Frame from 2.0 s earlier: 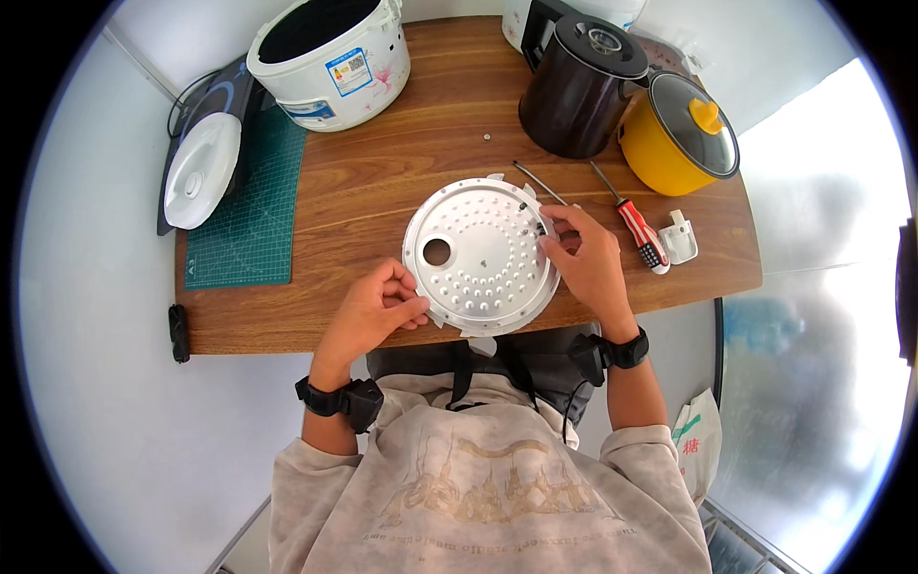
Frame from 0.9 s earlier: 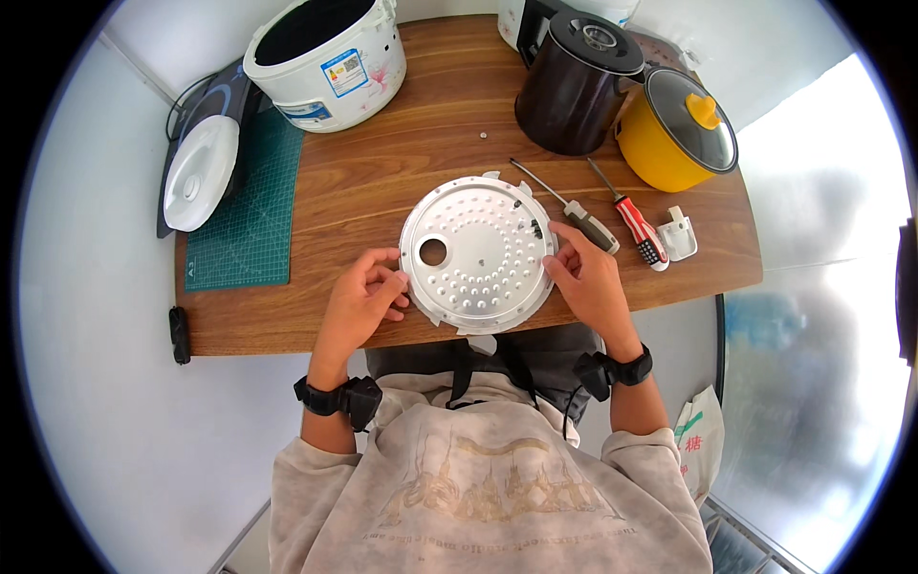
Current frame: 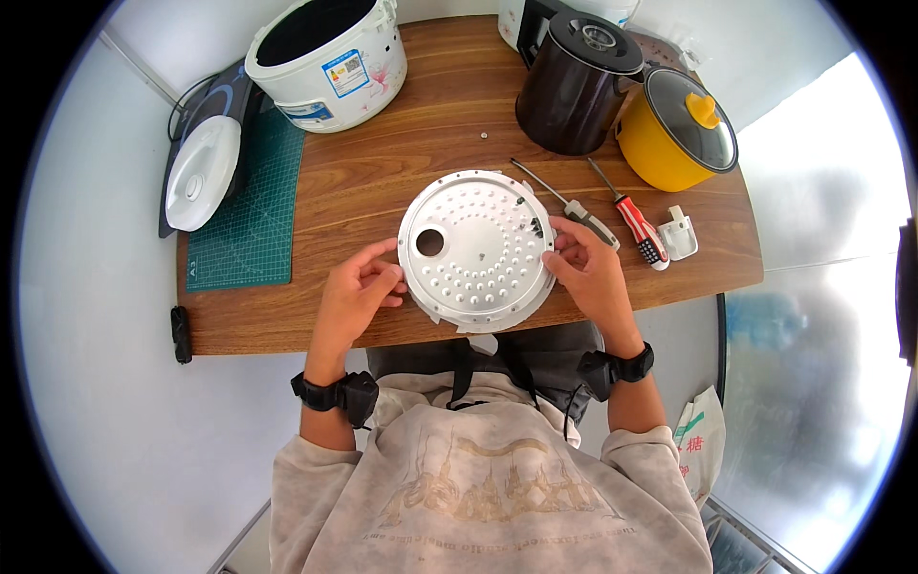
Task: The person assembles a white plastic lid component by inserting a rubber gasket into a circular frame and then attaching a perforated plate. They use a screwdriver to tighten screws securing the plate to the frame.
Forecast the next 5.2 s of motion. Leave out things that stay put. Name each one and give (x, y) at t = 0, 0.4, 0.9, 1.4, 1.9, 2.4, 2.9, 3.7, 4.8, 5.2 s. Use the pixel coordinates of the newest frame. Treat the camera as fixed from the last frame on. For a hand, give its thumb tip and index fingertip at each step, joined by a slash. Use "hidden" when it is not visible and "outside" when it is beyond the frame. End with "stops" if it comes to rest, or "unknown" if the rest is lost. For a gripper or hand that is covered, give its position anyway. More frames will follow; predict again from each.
left hand: (396, 267)/(398, 242) (400, 270)/(398, 240) (397, 270)/(396, 239) (401, 263)/(399, 236) (398, 262)/(400, 232) (398, 257)/(398, 227) (398, 255)/(399, 229) (399, 252)/(400, 225) stops

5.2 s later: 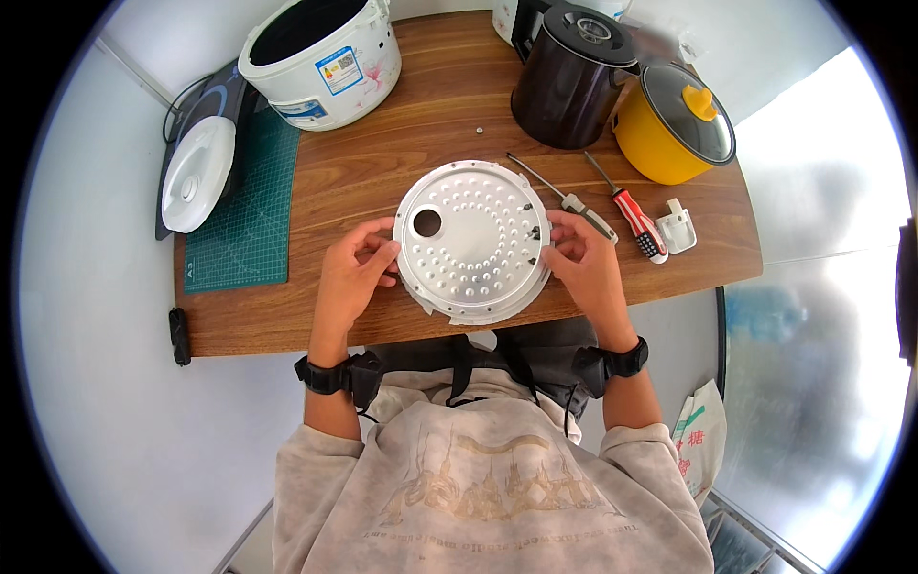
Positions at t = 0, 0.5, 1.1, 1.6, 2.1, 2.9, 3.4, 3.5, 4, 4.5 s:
left hand: (395, 244)/(396, 221) (400, 226)/(402, 203) (402, 248)/(401, 224) (403, 252)/(401, 231) (406, 256)/(400, 232) (411, 269)/(403, 246) (406, 264)/(404, 252) (402, 259)/(402, 249) (418, 227)/(416, 195) (419, 248)/(413, 207)
right hand: (544, 252)/(547, 218) (549, 245)/(552, 209) (548, 251)/(549, 213) (547, 247)/(548, 209) (549, 244)/(547, 207) (553, 242)/(550, 210) (555, 243)/(556, 212) (557, 250)/(560, 217) (530, 312)/(556, 236) (537, 299)/(555, 233)

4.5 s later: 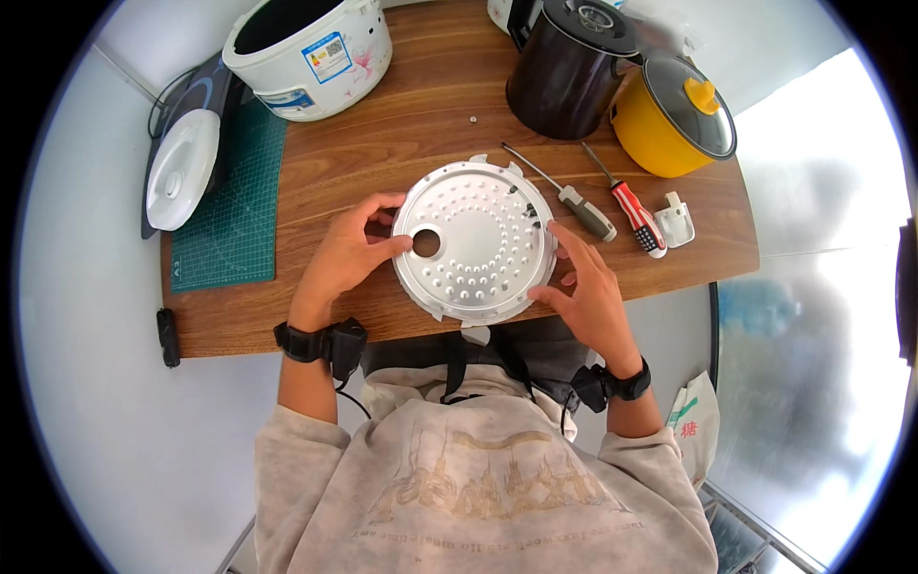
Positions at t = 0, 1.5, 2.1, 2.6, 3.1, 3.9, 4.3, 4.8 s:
left hand: (410, 241)/(404, 199) (414, 247)/(402, 206) (396, 256)/(403, 204) (396, 265)/(404, 211) (393, 255)/(404, 209) (392, 234)/(403, 189) (393, 243)/(395, 211) (392, 233)/(393, 200)
right hand: (532, 294)/(552, 226) (538, 289)/(551, 227) (537, 297)/(544, 236) (534, 298)/(543, 240) (526, 304)/(540, 247) (516, 306)/(531, 252) (520, 302)/(534, 240) (512, 302)/(532, 248)

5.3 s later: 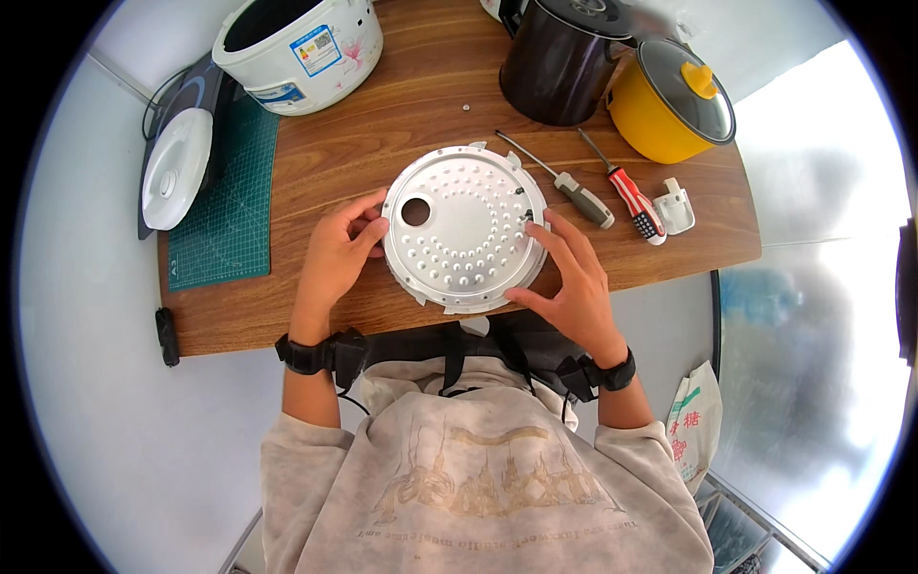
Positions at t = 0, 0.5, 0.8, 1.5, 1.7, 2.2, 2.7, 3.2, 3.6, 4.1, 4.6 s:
left hand: (386, 221)/(388, 194) (385, 217)/(386, 203) (380, 218)/(387, 207) (381, 220)/(389, 197) (380, 221)/(389, 195) (383, 224)/(390, 194) (394, 237)/(392, 194) (392, 235)/(391, 196) (383, 229)/(390, 200) (389, 233)/(391, 207) (391, 234)/(391, 211)
right hand: (511, 292)/(529, 232) (510, 295)/(529, 237) (510, 295)/(530, 238) (510, 299)/(527, 241) (510, 299)/(526, 241) (509, 299)/(526, 242) (513, 296)/(527, 241) (518, 292)/(534, 238) (524, 290)/(540, 238) (528, 287)/(540, 240) (530, 284)/(537, 238)

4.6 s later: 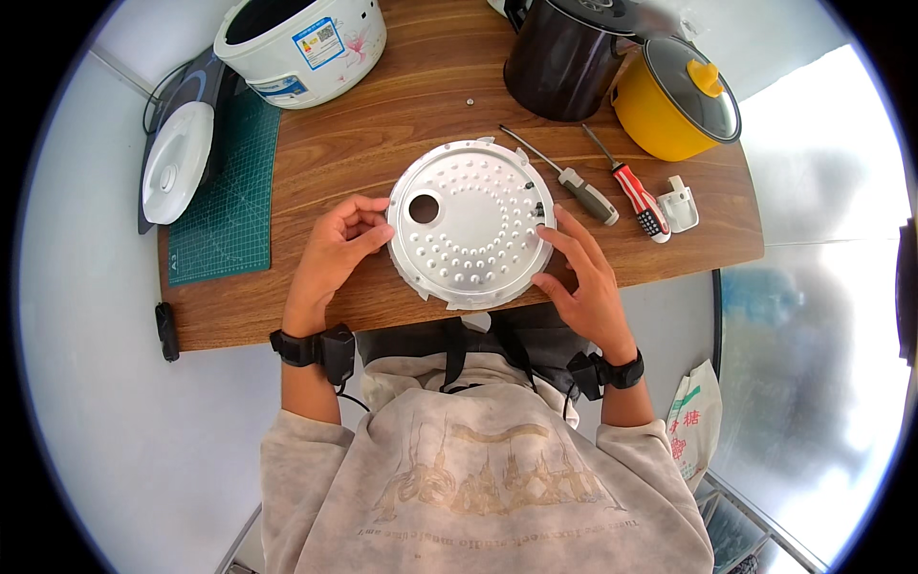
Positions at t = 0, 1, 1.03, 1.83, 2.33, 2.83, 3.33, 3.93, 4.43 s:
perforated round metal plate: (470, 221) (470, 222) (470, 222) (470, 221) (469, 217) (441, 188) (428, 174) stops
white plastic ring frame with tabs: (472, 225) (472, 225) (472, 225) (472, 225) (470, 223) (443, 193) (429, 177) (421, 171) (421, 171)
left hand: (392, 229)/(393, 206) (393, 235)/(391, 211) (393, 236)/(391, 212) (393, 237)/(387, 211) (388, 232)/(385, 208) (366, 215)/(366, 190) (365, 148)/(365, 144) (358, 167)/(360, 151) (356, 157)/(361, 144)
right hand: (533, 280)/(540, 234) (529, 281)/(539, 229) (530, 280)/(539, 230) (526, 285)/(541, 227) (523, 285)/(539, 227) (511, 234)/(506, 176) (500, 212)/(475, 133) (498, 218)/(476, 132) (494, 217)/(475, 137)

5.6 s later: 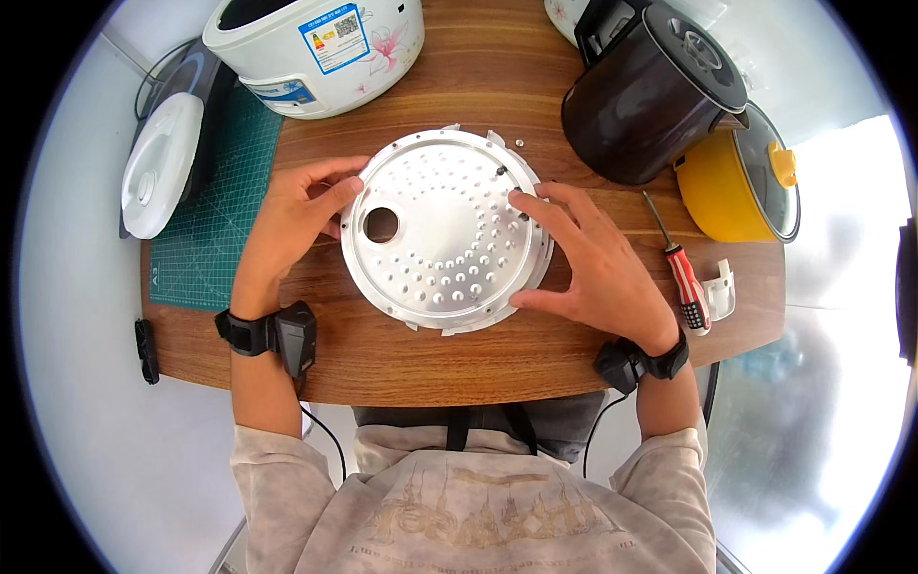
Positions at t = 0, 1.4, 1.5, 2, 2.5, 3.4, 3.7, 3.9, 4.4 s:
left hand: (359, 182)/(369, 163) (358, 190)/(356, 196) (360, 189)/(357, 197) (359, 186)/(362, 194) (370, 182)/(368, 187) (374, 185)/(368, 185) (374, 186)/(368, 190) (376, 186)/(368, 192) (380, 192)/(387, 172)
right hand: (521, 294)/(519, 201) (523, 295)/(520, 198) (522, 294)/(522, 198) (522, 296)/(522, 190) (528, 293)/(530, 191) (527, 291)/(528, 193) (527, 294)/(529, 190) (523, 295)/(531, 186) (521, 294)/(537, 181)

